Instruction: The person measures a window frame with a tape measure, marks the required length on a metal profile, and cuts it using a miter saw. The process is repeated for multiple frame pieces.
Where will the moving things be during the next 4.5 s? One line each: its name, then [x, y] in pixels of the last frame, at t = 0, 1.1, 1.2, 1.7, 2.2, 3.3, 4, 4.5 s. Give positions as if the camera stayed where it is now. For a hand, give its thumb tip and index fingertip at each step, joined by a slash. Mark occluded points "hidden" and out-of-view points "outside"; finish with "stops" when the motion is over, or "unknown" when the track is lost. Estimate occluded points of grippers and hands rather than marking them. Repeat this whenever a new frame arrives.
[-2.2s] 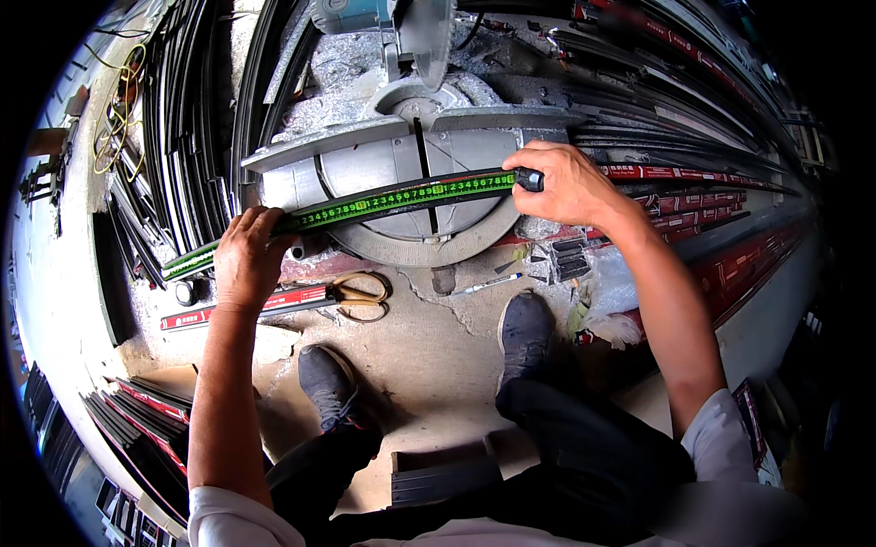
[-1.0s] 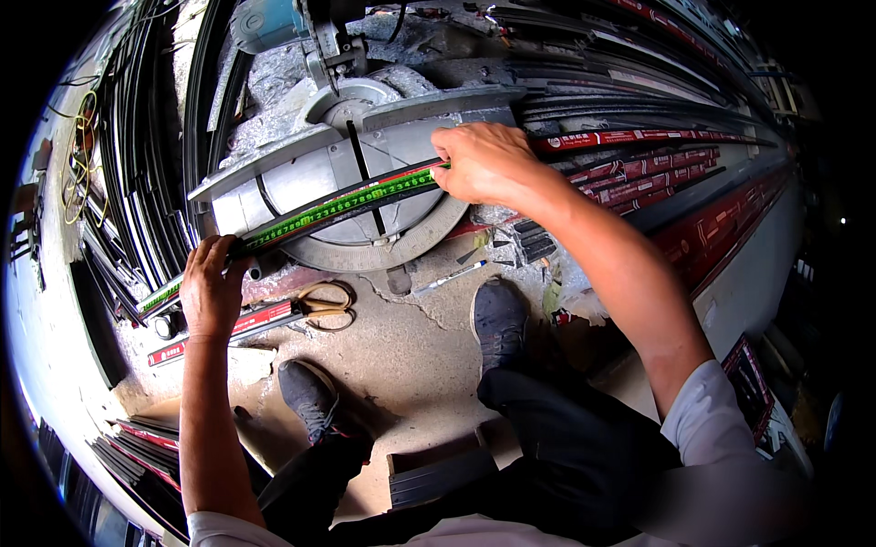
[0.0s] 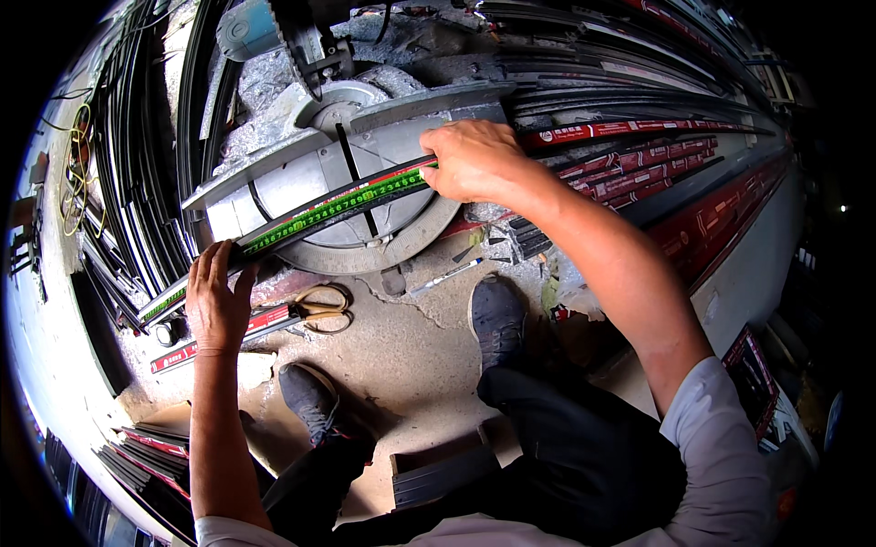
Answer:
green tape measure with black case: [307, 220] [312, 223] [313, 223] [311, 224] [280, 242] [308, 227] [307, 227] [302, 229]
left hand: [247, 267]/[228, 239] [292, 244]/[287, 215] [293, 243]/[288, 214] [300, 240]/[293, 212] [170, 292]/[150, 303] [147, 319]/[151, 321] [145, 320]/[153, 320] [146, 320]/[139, 334]

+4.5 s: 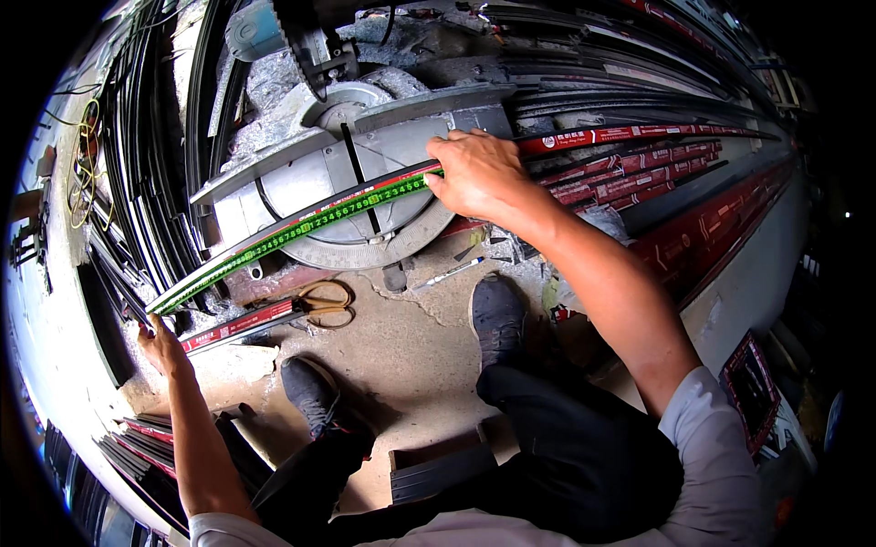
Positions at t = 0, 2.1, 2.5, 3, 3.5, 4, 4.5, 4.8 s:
long black metal profile with red film: [420, 165] [442, 163] [441, 162] [442, 163] [442, 164] [443, 163] [415, 172] hidden
white marker pen with blue end: [454, 271] hidden [452, 273] [463, 270] [482, 228] [485, 222] [438, 149] [430, 154]
left hand: [154, 307]/[147, 320] [419, 233]/[400, 180] [419, 234]/[400, 179] [418, 237]/[401, 180] [422, 245]/[402, 179] stops
right hand: [433, 179]/[445, 161] [461, 251]/[469, 244] [452, 263]/[458, 274] [465, 256]/[473, 268] [489, 219]/[486, 226] [475, 218]/[483, 210] [423, 157]/[427, 146] [417, 165]/[418, 155]

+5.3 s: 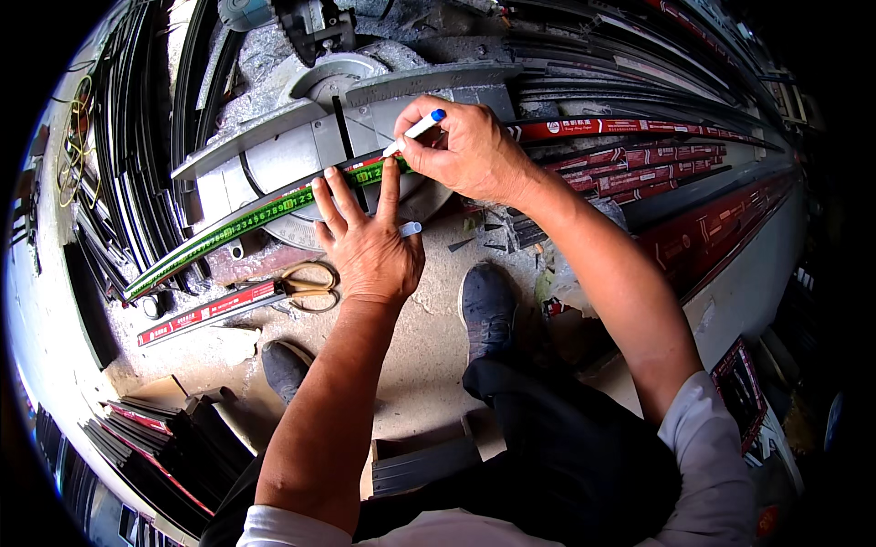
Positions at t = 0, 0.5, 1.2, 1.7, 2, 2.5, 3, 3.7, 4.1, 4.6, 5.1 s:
long black metal profile with red film: hidden hidden [373, 159] [373, 159] [373, 159] [374, 159] [374, 159] [400, 152] [425, 143] stops
white marker pen with blue end: [413, 133] [412, 133] [412, 133] [412, 133] [413, 132] [413, 133] [412, 132] [421, 123] [476, 190] [444, 216] [481, 212]
translucent pen cap: hidden hidden [410, 228] [410, 229] [410, 229] [411, 228] [410, 228] [411, 228] [410, 229] [410, 228] [429, 223]
right hand: [403, 147]/[404, 136] [402, 148]/[403, 137] [401, 147]/[403, 137] [402, 147]/[403, 137] [401, 146]/[402, 136] [401, 148]/[404, 138] [402, 146]/[403, 136] [404, 135]/[405, 124] [457, 194]/[461, 187] [428, 227]/[433, 218] [473, 211]/[475, 208]

